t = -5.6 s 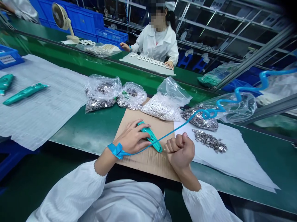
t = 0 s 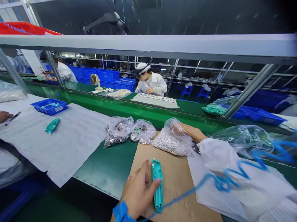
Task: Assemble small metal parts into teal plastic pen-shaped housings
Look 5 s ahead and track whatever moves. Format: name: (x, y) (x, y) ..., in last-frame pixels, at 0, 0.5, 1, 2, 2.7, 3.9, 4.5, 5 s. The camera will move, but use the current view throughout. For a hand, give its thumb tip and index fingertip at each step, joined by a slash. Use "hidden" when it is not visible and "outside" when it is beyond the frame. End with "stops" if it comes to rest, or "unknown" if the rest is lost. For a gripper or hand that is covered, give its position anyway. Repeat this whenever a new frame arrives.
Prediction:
teal plastic pen-shaped housing: (158, 185) (159, 186) (161, 186) (166, 190) (165, 188) (166, 185) (163, 180) (164, 181)
small white plastic button: hidden hidden (190, 163) hidden (168, 175) hidden hidden hidden
left hand: (157, 180)/(150, 161) (161, 172)/(155, 158) (159, 175)/(160, 173) (166, 181)/(166, 173) (167, 182)/(167, 176) (172, 184)/(171, 173) (166, 175)/(166, 171) (168, 178)/(165, 168)

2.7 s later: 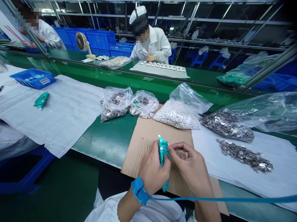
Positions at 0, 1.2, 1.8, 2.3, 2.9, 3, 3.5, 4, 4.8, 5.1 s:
teal plastic pen-shaped housing: (164, 160) (166, 158) (162, 153) (164, 154) stops
thin cream stick tool: (187, 155) (184, 153) (182, 155) (184, 155) (184, 160) (182, 163) (184, 164) (185, 167) (186, 161) (186, 162)
left hand: (166, 155)/(167, 149) (173, 157)/(171, 147) (166, 148)/(167, 145) (168, 152)/(166, 142) (167, 153)/(168, 151) (166, 153)/(168, 151) (168, 157)/(170, 147) (171, 157)/(173, 151) (169, 156)/(170, 147) (169, 155)/(170, 148)

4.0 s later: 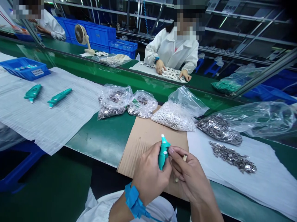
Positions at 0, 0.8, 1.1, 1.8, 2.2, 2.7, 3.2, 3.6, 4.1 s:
teal plastic pen-shaped housing: (163, 157) (161, 155) (161, 156) (147, 162) (140, 153) (141, 148) (149, 150) (149, 147) (151, 146)
thin cream stick tool: (181, 167) (183, 161) (183, 162) hidden hidden hidden hidden hidden hidden
left hand: (168, 157)/(171, 152) (167, 156)/(168, 147) (167, 155)/(168, 148) (156, 144)/(150, 137) (139, 133)/(142, 132) (143, 143)/(138, 123) (149, 150)/(144, 121) (154, 179)/(148, 137) (158, 174)/(153, 145)
right hand: (169, 149)/(166, 151) (169, 147)/(165, 149) (167, 149)/(165, 151) (166, 139)/(166, 139) (126, 98)/(122, 99) (111, 102)/(113, 98) (109, 102)/(111, 98) (116, 91)/(116, 91) (155, 145)/(154, 148)

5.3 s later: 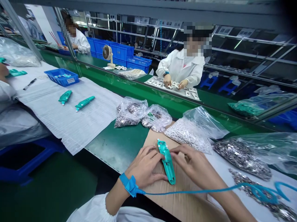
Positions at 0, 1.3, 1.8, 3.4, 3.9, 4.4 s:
left hand: (173, 183)/(168, 161) (173, 192)/(167, 165) (170, 179)/(168, 165) stops
right hand: (172, 152)/(169, 153) (177, 153)/(175, 157) (174, 165)/(172, 171) (177, 169)/(170, 166) (177, 171)/(172, 172) (177, 169)/(169, 168)

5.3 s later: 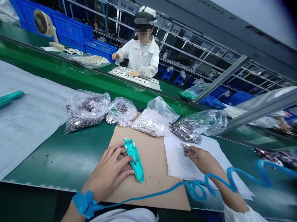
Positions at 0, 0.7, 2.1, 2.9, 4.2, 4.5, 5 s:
small metal contact clip: hidden hidden (161, 166) (161, 166) (161, 166) (159, 164) (155, 169)
right hand: (191, 153)/(187, 152) (177, 161)/(175, 162) (164, 178)/(162, 178) (148, 178)/(146, 188) (170, 166)/(168, 164) (165, 164)/(162, 169) (158, 168)/(157, 173)

